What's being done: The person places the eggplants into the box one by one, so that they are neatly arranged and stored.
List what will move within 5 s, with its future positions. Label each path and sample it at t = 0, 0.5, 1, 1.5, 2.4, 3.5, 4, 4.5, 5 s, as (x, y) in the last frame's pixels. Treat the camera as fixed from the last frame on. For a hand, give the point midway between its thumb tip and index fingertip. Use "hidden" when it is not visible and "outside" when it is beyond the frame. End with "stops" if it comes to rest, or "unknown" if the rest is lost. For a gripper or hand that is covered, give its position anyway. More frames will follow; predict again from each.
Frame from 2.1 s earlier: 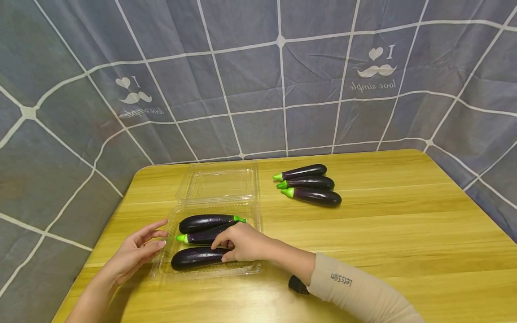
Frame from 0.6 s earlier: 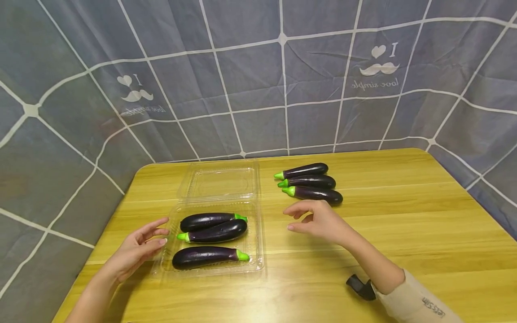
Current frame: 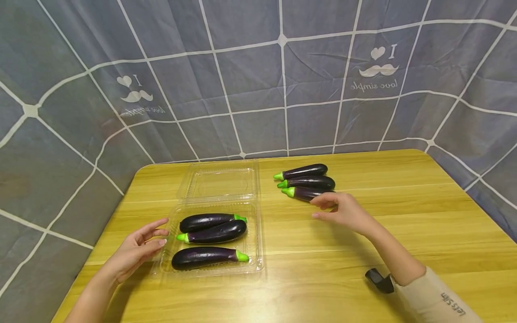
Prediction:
dark purple eggplant with green stem: (312, 194) (312, 194) (312, 194) (314, 196) (312, 200) (312, 201) (311, 199) (307, 197) (300, 196)
right hand: (310, 211) (326, 199) (331, 190) (329, 190) (323, 198) (322, 200) (323, 199) (320, 197) (313, 195)

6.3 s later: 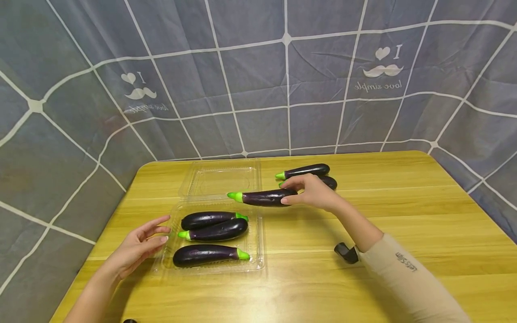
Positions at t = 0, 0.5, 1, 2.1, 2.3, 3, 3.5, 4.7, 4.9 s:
dark purple eggplant with green stem: (266, 198) (249, 202) (236, 207) (223, 210) (222, 211) (220, 213) (221, 218) stops
right hand: (278, 196) (262, 198) (248, 203) (233, 207) (233, 209) (234, 213) (234, 211) (259, 201) (267, 199)

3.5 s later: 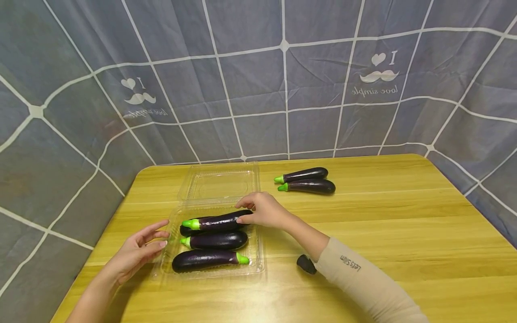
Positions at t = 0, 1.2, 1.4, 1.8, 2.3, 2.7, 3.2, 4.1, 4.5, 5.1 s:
right hand: (233, 215) (258, 204) (266, 202) (279, 200) (295, 195) (308, 190) (319, 184) (321, 180) (321, 182) (319, 185)

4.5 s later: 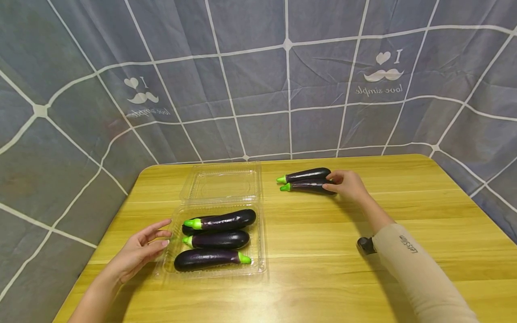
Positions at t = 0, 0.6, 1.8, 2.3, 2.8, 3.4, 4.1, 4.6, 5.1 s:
dark purple eggplant with green stem: (311, 187) (312, 187) (311, 192) (310, 196) (305, 199) (296, 201) (281, 209) (266, 212) (245, 219)
right hand: (323, 182) (322, 185) (323, 192) (322, 195) (319, 197) (311, 199) (297, 206) (283, 209) (261, 215)

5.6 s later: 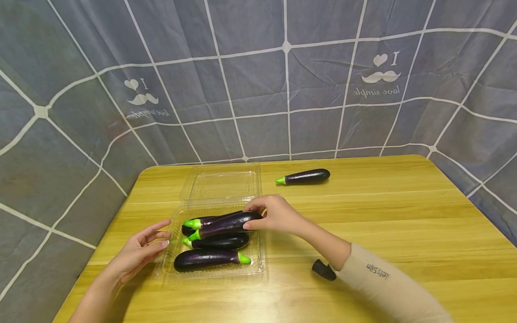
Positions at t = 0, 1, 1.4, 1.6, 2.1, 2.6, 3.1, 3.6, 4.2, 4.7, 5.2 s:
dark purple eggplant with green stem: (227, 225) (215, 235) (214, 237) (214, 237) (214, 237) (215, 241) (215, 249) stops
right hand: (240, 221) (224, 232) (224, 234) (224, 234) (225, 234) (229, 229) (248, 214) (274, 198) (292, 190) (302, 186) (311, 181)

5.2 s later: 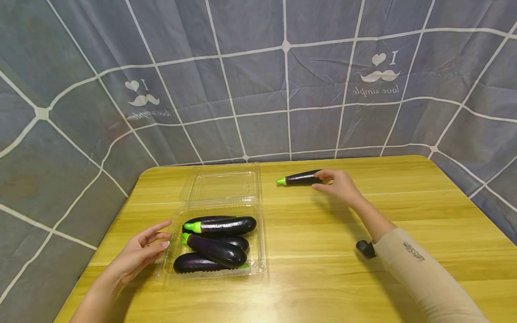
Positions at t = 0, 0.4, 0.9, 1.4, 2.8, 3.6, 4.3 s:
dark purple eggplant with green stem: (305, 178) (305, 178) (306, 176) (304, 172) (303, 176) (300, 184) (289, 196)
right hand: (311, 181) (317, 176) (315, 172) (311, 174) (310, 180) (309, 187) (300, 198)

